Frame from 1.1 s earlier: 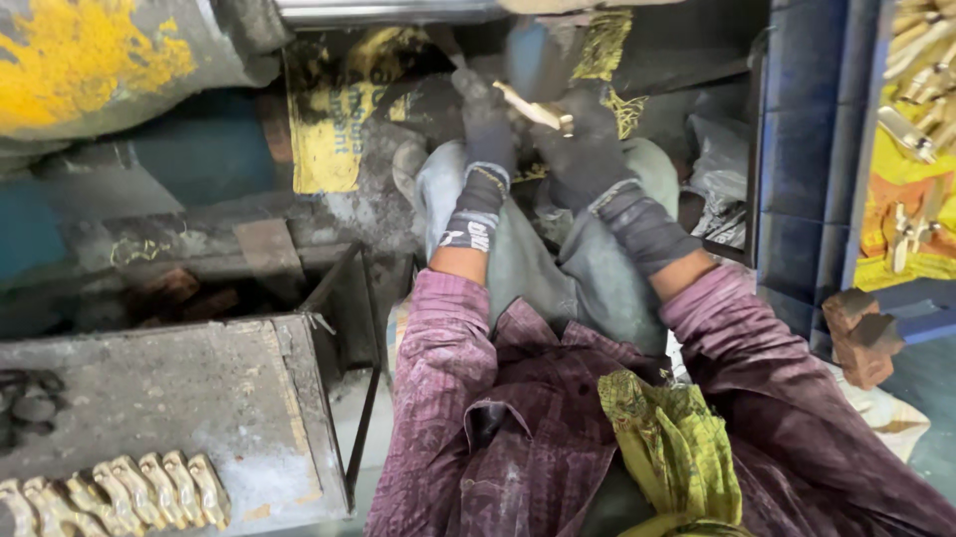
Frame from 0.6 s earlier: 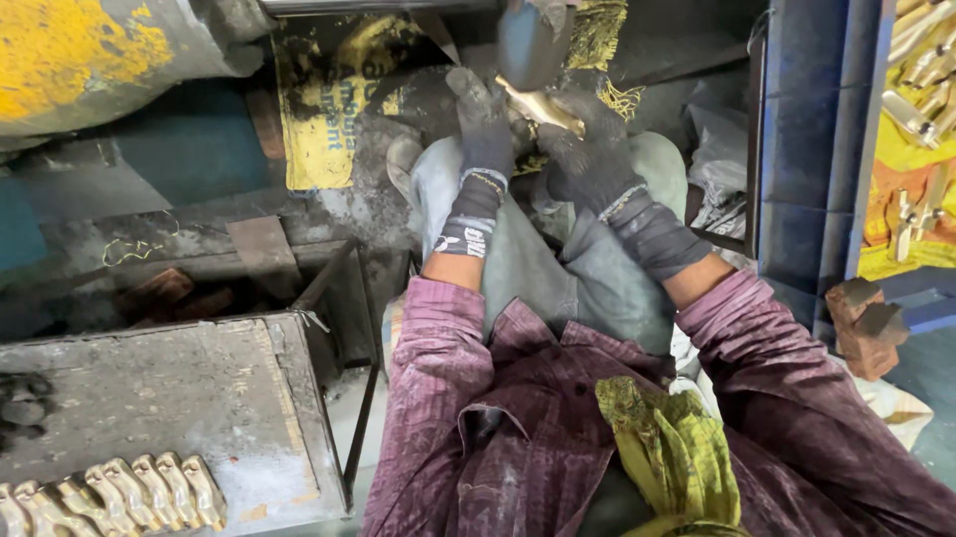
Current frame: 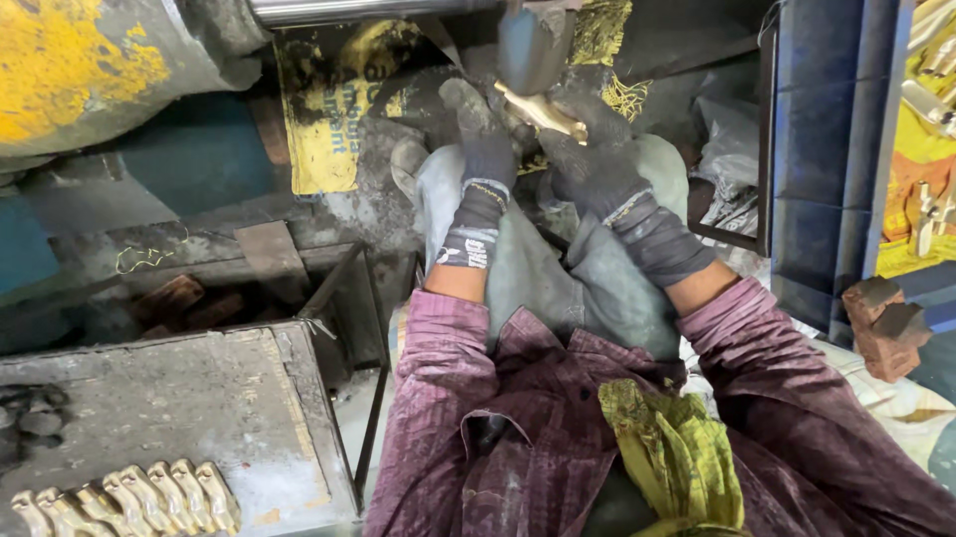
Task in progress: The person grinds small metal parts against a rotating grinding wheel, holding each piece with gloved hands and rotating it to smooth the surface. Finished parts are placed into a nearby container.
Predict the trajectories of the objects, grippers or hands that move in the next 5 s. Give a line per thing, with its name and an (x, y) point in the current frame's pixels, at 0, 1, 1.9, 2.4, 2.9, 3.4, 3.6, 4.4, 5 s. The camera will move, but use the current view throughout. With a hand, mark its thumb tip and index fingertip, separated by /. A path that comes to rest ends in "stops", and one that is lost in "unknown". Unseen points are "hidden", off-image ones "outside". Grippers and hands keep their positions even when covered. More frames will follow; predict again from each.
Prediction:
shiny brass handle piece: (542, 113) (546, 135) (497, 107) (493, 110) (490, 103) (540, 142) (538, 115) (549, 106) (525, 101)
left hand: (512, 129)/(503, 106) (492, 127)/(507, 119) (471, 147)/(444, 131) (446, 137)/(418, 95) (460, 151)/(441, 138) (472, 125)/(469, 82) (488, 101)/(475, 88) (527, 110)/(508, 78) (484, 68)/(497, 92)
right hand: (546, 137)/(557, 102) (586, 127)/(570, 101) (537, 81)/(530, 72) (531, 79)/(523, 76) (525, 71)/(517, 71) (551, 182)/(559, 133) (554, 156)/(558, 108) (553, 130)/(561, 99) (536, 127)/(536, 104)

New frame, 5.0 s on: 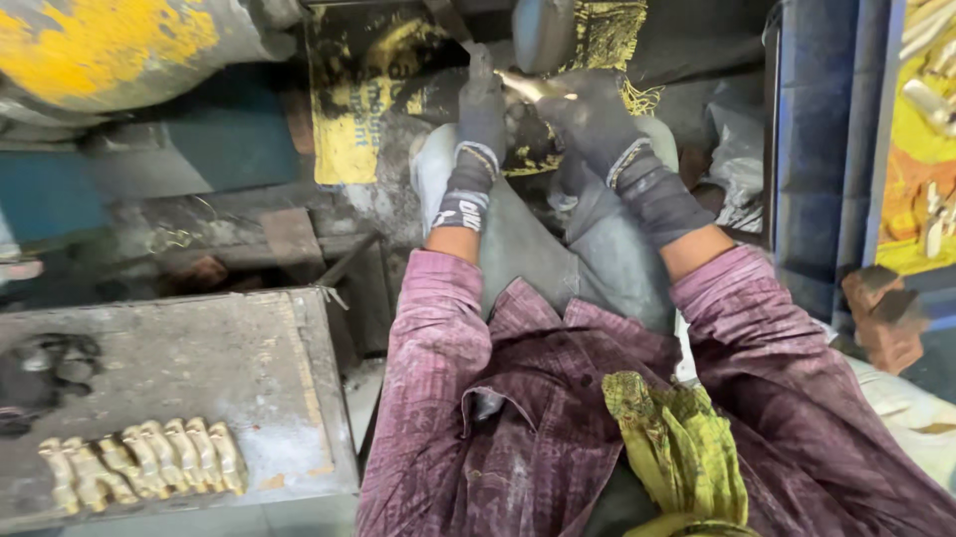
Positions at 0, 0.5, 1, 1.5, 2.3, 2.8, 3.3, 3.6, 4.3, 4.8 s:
shiny brass handle piece: (533, 88) (554, 166) (555, 161) (534, 94) (538, 89) (549, 82) (540, 91) (543, 92) (558, 115) (545, 78)
left hand: (496, 56)/(508, 82) (511, 102)/(523, 72) (505, 105)/(518, 74) (477, 49)/(503, 58) (500, 83)/(501, 74) (510, 84)/(505, 71) (514, 102)/(504, 85) (498, 83)/(473, 60) (497, 79)/(520, 101) (497, 106)/(491, 73)
right hand: (542, 110)/(543, 89) (551, 234)/(572, 163) (554, 240)/(576, 165) (553, 125)/(558, 85) (553, 108)/(555, 101) (569, 80)/(572, 76) (560, 99)/(561, 86) (566, 96)/(572, 91) (593, 132)/(599, 92) (586, 68)/(577, 44)

